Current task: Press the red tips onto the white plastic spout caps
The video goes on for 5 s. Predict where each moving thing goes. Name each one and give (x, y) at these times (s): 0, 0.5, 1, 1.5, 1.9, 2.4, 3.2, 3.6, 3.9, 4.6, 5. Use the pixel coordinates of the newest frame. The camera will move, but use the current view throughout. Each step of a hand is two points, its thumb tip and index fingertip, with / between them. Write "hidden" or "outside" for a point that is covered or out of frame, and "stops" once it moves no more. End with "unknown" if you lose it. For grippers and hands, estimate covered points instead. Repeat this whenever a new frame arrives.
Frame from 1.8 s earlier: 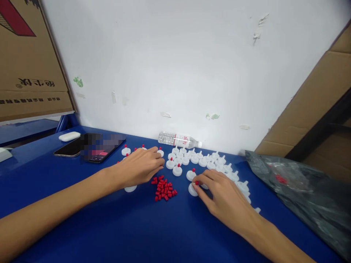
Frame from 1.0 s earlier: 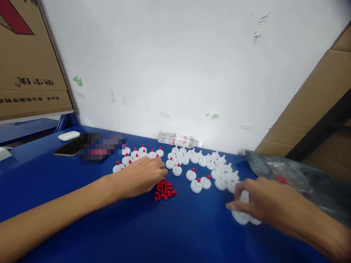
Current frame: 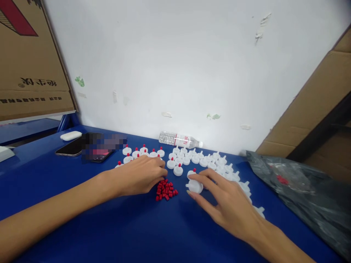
white plastic spout cap: (195, 186) (196, 188) (197, 188) (196, 189) (194, 190) (192, 193) (189, 191) (194, 192) (198, 186) (199, 182) (197, 195)
small red tip: hidden hidden hidden (181, 187) hidden hidden hidden hidden (196, 200) (196, 192) (193, 191)
left hand: (159, 175)/(162, 179) (155, 172)/(161, 178) (166, 173)/(167, 174) (179, 191)/(183, 189) (182, 189)/(182, 189) (183, 194)/(181, 193) (193, 202)/(189, 201) (196, 203)/(188, 205) (197, 203)/(193, 201) (189, 186)/(184, 184) (182, 177)/(186, 182)
right hand: (195, 193)/(189, 178) (195, 197)/(191, 181) (194, 196)/(190, 177) (194, 195)/(190, 179) (197, 194)/(189, 180) (207, 192)/(186, 183) (194, 202)/(185, 184) (197, 204)/(188, 188) (202, 199)/(195, 179) (198, 194)/(194, 188) (197, 192)/(192, 189)

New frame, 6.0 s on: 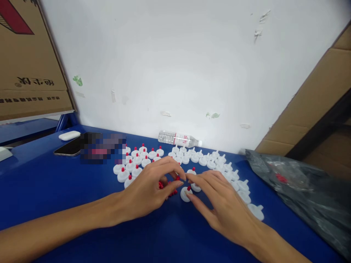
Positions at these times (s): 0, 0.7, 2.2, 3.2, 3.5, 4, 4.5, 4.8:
left hand: (180, 182)/(185, 183) (185, 191)/(188, 188) (183, 189)/(185, 188) (179, 184)/(186, 183) (172, 175)/(182, 173) (168, 166)/(168, 168) (170, 168)/(169, 169) (170, 169)/(172, 168)
right hand: (193, 193)/(185, 177) (194, 198)/(184, 185) (195, 196)/(184, 187) (196, 192)/(185, 183) (193, 193)/(183, 188) (193, 191)/(184, 185) (204, 177)/(199, 174) (217, 170)/(216, 170)

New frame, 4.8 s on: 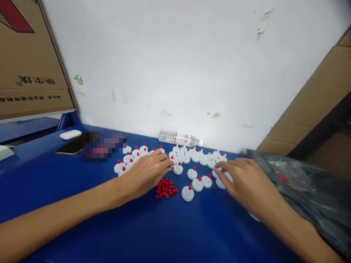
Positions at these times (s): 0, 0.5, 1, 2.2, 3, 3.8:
white plastic spout cap: (221, 183) (222, 182) (219, 173) (195, 186) (193, 196) (196, 184)
small red tip: hidden hidden hidden (184, 180) (184, 187) (190, 189)
left hand: (171, 168)/(173, 167) (171, 170)/(174, 170) (170, 169)/(179, 170) (183, 182)/(185, 179) (178, 189)/(181, 201) (183, 190)/(186, 187)
right hand: (218, 170)/(217, 170) (221, 182)/(225, 181) (216, 176)/(219, 170) (195, 194)/(189, 174) (194, 202)/(189, 184) (200, 187)/(194, 183)

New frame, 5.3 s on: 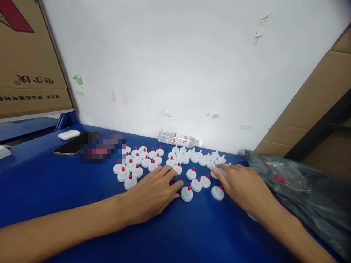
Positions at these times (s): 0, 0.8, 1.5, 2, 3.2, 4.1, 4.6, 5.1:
white plastic spout cap: (215, 174) (216, 175) (210, 167) (207, 166) (197, 188) (200, 195) (200, 204) (196, 201)
left hand: (178, 194)/(179, 189) (176, 191)/(180, 190) (176, 191)/(172, 188) (177, 188)/(176, 189) (188, 198)/(195, 199) (179, 194)/(191, 193) (179, 192)/(188, 192) (183, 200)/(192, 204)
right hand: (215, 171)/(220, 172) (215, 176)/(221, 178) (211, 170)/(217, 166) (209, 171)/(209, 163) (199, 194)/(193, 180) (195, 204)/(200, 191) (196, 213)/(194, 199) (200, 210)/(195, 208)

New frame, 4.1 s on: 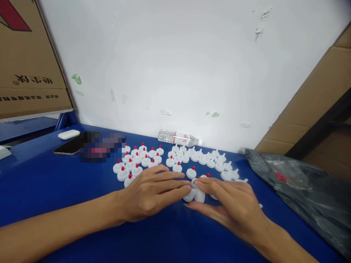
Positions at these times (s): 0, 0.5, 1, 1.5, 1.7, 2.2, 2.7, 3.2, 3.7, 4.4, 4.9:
white plastic spout cap: (199, 194) (198, 203) (194, 200) (224, 161) (227, 160) (214, 175) stops
white plastic spout cap: (227, 175) (227, 175) (227, 175) (227, 175) (227, 175) (227, 175) (226, 174) (215, 160) (197, 189) (199, 196) (197, 202)
small red tip: hidden (185, 194) (185, 199) (216, 157) (221, 154) (217, 170) stops
left hand: (178, 193)/(189, 192) (177, 191)/(187, 191) (182, 199)/(190, 203) (181, 188)/(183, 189) (181, 193)/(180, 191) (176, 189)/(183, 186) (178, 189)/(180, 191) (178, 181)/(184, 182) (177, 187)/(193, 188) (184, 192)/(191, 188) (185, 198)/(185, 204)
right hand: (194, 203)/(199, 189) (195, 212)/(193, 198) (198, 210)/(194, 207) (223, 159)/(220, 157) (223, 157)/(225, 155) (226, 160)/(229, 166) (226, 173)/(225, 165) (214, 166)/(217, 154) (193, 197)/(192, 178) (191, 209)/(196, 188) (193, 212)/(193, 194)

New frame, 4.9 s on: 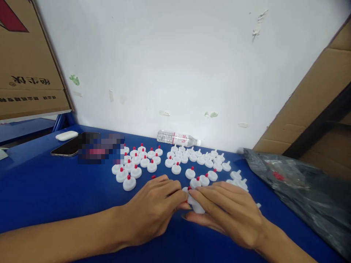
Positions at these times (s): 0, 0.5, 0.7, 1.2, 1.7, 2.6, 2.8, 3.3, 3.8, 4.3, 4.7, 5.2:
white plastic spout cap: (196, 203) (195, 204) (196, 208) (195, 208) (200, 191) (222, 172) (221, 174) (221, 174) (221, 174) (221, 174) (221, 174) hidden
white plastic spout cap: (236, 175) (236, 175) (236, 175) (236, 175) hidden hidden hidden hidden (235, 176) (230, 159) (210, 171) (200, 185)
small red tip: hidden hidden hidden hidden (191, 192) (222, 167) stops
left hand: (184, 199)/(184, 205) (184, 200)/(185, 210) (188, 203)/(187, 215) (188, 199)/(176, 219) (185, 193)/(182, 204) (170, 199)/(166, 195) (169, 197)/(165, 194) (172, 196)/(169, 196) (172, 196)/(171, 198) (173, 190)/(177, 193) (175, 182)/(186, 183) (178, 185)/(189, 186)
right hand: (192, 213)/(192, 195) (193, 211)/(189, 197) (193, 215)/(190, 200) (192, 214)/(190, 199) (200, 192)/(195, 183) (222, 168)/(226, 172) (221, 166)/(228, 173) (229, 168)/(231, 172) (236, 171)/(230, 166) (229, 160)/(226, 151) (206, 177)/(204, 163) (197, 195)/(195, 172)

